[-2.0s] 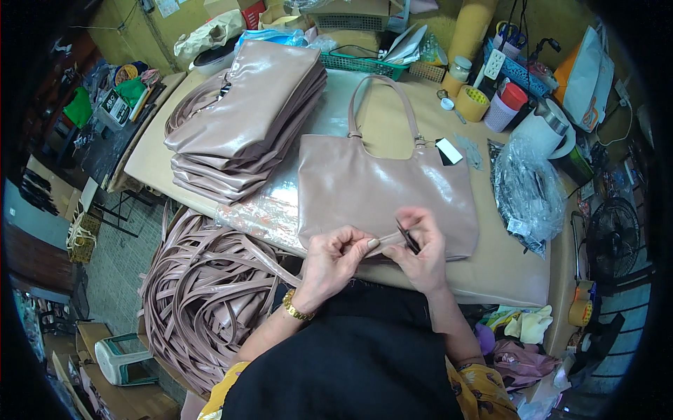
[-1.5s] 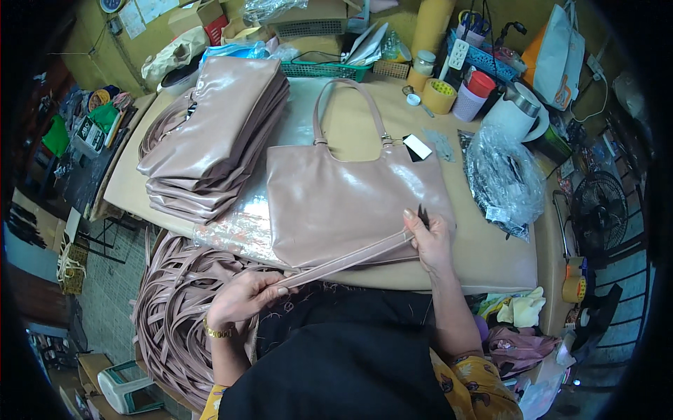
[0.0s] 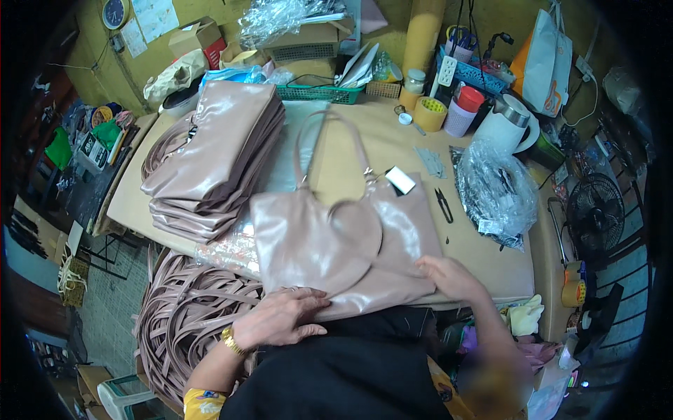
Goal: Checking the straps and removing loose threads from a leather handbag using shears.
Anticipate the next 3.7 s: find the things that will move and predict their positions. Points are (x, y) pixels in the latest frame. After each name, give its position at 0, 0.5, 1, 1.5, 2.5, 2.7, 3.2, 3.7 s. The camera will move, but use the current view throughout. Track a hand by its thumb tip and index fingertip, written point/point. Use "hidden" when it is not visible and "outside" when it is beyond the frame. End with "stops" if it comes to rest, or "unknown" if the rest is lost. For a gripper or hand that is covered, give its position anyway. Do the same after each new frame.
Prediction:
pink leather handbag with white tag: (345, 252) (342, 257) (342, 257) (342, 257) (326, 267) stops
pink leather strap: (373, 257) (347, 268) (332, 193) (357, 119) (327, 116) (327, 115) (322, 122) (325, 123)
left hand: (328, 327)/(331, 287) (252, 292)/(252, 303) (174, 234)/(186, 230) (312, 194)/(306, 189) (307, 217)/(292, 205) (306, 218)/(292, 207) (313, 230)/(300, 207) (304, 223)/(298, 204)
right hand: (421, 271)/(417, 263) (456, 255)/(457, 263) (501, 198)/(495, 206) (339, 219)/(341, 222) (302, 180)/(302, 183) (304, 179)/(304, 182) (310, 208)/(311, 205) (321, 237)/(313, 229)

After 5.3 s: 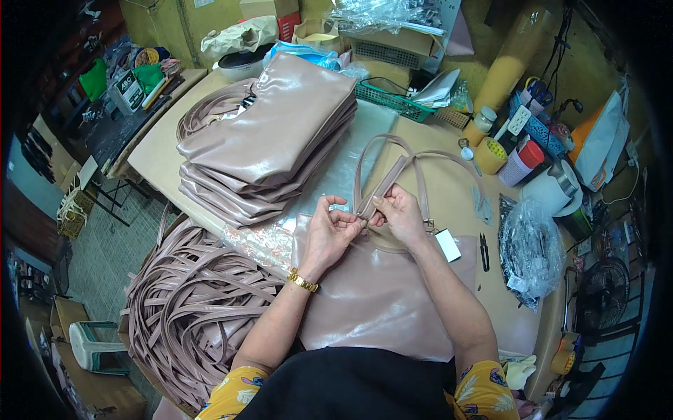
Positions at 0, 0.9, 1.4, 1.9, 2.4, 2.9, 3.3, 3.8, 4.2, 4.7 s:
pink leather strap: (410, 156) (403, 143) (403, 144) (401, 145) (401, 144) (406, 144) (411, 146) (411, 151) (453, 118) (410, 168)
left hand: (360, 222)/(343, 203) (348, 226)/(347, 203) (350, 230)/(348, 205) (357, 231)/(348, 207) (350, 227)/(348, 204) (360, 194)/(357, 207) (360, 205)/(358, 203) (415, 143)/(412, 162) (352, 95)/(348, 107) (418, 224)/(412, 219)
right hand: (375, 196)/(373, 197) (369, 235)/(371, 236) (372, 211)/(370, 211) (366, 207)/(364, 205) (361, 220)/(365, 216) (356, 240)/(365, 229) (345, 262)/(349, 261) (419, 147)/(423, 144) (561, 250)/(551, 244) (450, 301)/(443, 304)

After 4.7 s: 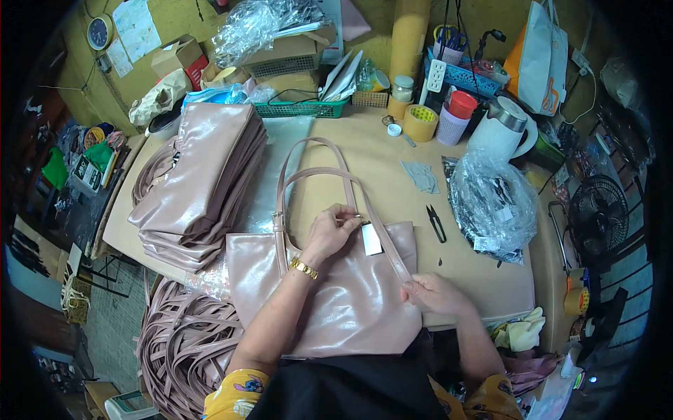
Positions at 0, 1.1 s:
pink leather strap: (321, 170) (326, 149)
right hand: (405, 286)/(401, 290) (358, 194)/(362, 200)

